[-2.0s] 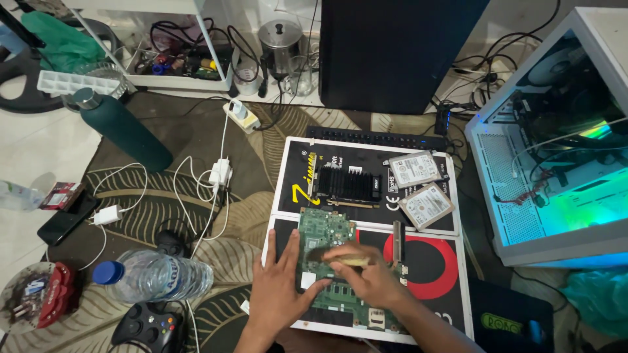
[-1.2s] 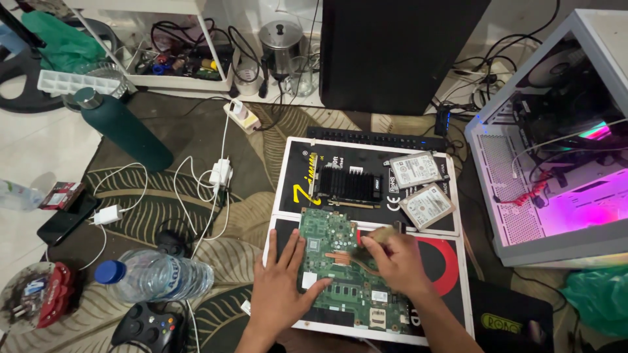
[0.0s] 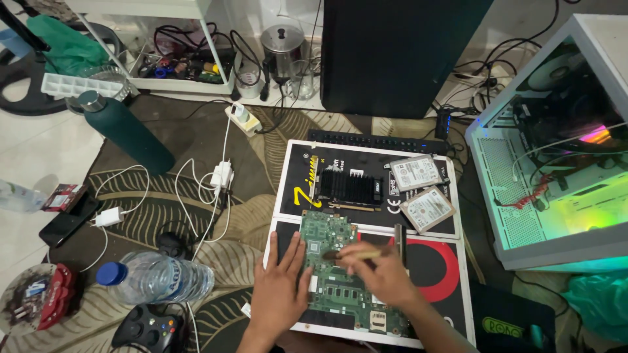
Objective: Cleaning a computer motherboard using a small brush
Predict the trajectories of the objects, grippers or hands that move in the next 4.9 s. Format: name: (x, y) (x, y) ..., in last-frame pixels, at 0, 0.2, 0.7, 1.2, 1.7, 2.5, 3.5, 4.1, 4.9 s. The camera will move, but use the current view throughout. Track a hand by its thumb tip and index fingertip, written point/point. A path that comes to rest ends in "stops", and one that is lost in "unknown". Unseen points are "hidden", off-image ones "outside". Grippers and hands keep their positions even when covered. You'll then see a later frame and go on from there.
small wooden-handled brush: (355, 254) (341, 264) (339, 278) (338, 289) (335, 291) (355, 256) (385, 254) (406, 286) (432, 267)
left hand: (311, 271)/(305, 243) (307, 270)/(304, 242) (310, 274)/(302, 241) (313, 275)/(303, 241) (314, 273)/(302, 242) (315, 272)/(303, 242) (329, 284)/(301, 241) stops
right hand: (350, 256)/(339, 255) (337, 272)/(328, 262) (326, 285)/(319, 278) (327, 297)/(321, 300) (324, 300)/(320, 307) (343, 256)/(339, 264) (375, 252)/(383, 269) (395, 290)/(399, 301) (424, 264)/(420, 283)

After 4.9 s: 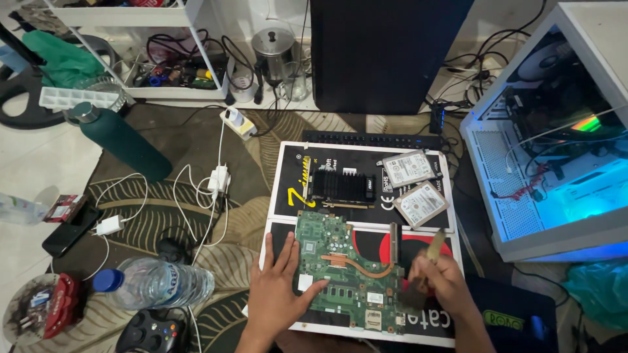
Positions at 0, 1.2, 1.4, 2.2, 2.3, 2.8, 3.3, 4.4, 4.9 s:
small wooden-handled brush: (428, 262) (409, 245) (409, 245) (411, 242) (410, 241) (408, 241) (420, 250) (411, 259) (424, 254)
right hand: (419, 260)/(417, 278) (401, 251)/(395, 234) (402, 248)/(395, 234) (404, 245)/(400, 227) (401, 243)/(396, 225) (398, 241)/(393, 226) (407, 244)/(402, 237) (392, 268)/(396, 275) (404, 249)/(403, 238)

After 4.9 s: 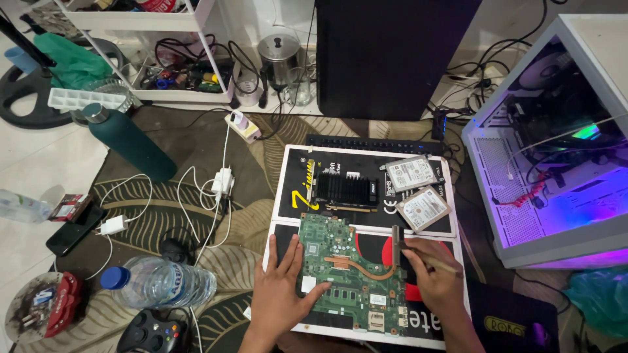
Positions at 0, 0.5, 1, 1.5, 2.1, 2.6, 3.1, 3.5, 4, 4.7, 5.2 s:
small wooden-handled brush: (426, 258) (415, 263) (447, 323) (448, 295) (424, 272) (406, 251) (375, 262) (374, 251) (362, 239) (363, 224) (358, 231)
left hand: (327, 286)/(299, 242) (328, 286)/(299, 243) (330, 286)/(300, 242) (330, 286)/(302, 241) (331, 285)/(302, 242) (331, 286)/(302, 242) (330, 285)/(301, 243) (330, 285)/(302, 243) (320, 277)/(304, 245) (310, 272)/(303, 245) (311, 272)/(304, 245)
right hand: (406, 252)/(406, 242) (396, 271)/(394, 275) (416, 333)/(408, 317) (419, 300)/(414, 288) (398, 282)/(393, 270) (387, 267)/(392, 256) (361, 283)/(361, 276) (363, 270)/(373, 270) (354, 257)/(354, 253) (352, 238)/(379, 248) (345, 239)/(342, 233)

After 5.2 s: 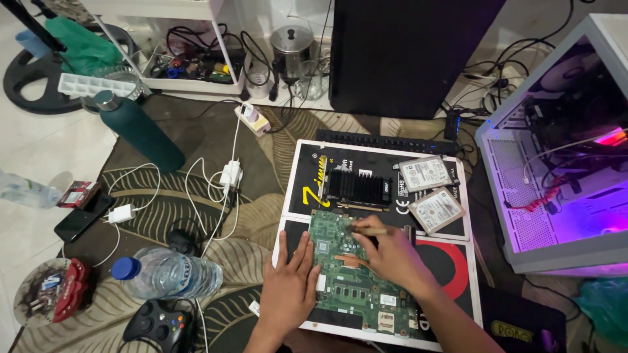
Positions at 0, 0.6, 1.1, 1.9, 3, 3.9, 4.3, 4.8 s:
small wooden-handled brush: (369, 230) (363, 225) (354, 287) (360, 234) (342, 235) (345, 234) (350, 246) (343, 257)
left hand: (319, 270)/(312, 242) (318, 270)/(313, 242) (318, 270)/(312, 243) (319, 269)/(313, 241) (319, 269)/(312, 241) (318, 270)/(312, 241) (318, 270)/(312, 243) (339, 284)/(307, 238)
right hand: (355, 238)/(352, 232) (355, 228)/(352, 218) (343, 297)/(339, 290) (344, 234)/(340, 225) (336, 247)/(330, 232) (342, 245)/(335, 229) (346, 249)/(340, 247) (339, 260)/(333, 261)

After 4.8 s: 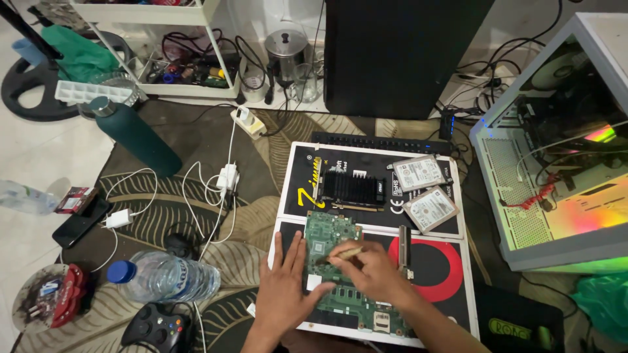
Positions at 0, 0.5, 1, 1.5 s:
small wooden-handled brush: (339, 257) (336, 275) (335, 273) (332, 285)
left hand: (335, 284)/(303, 239) (341, 301)/(302, 239) (341, 304)/(308, 239) (342, 311)/(311, 241)
right hand: (334, 259)/(329, 261) (325, 280)/(327, 284) (328, 277)/(324, 280) (324, 291)/(323, 292)

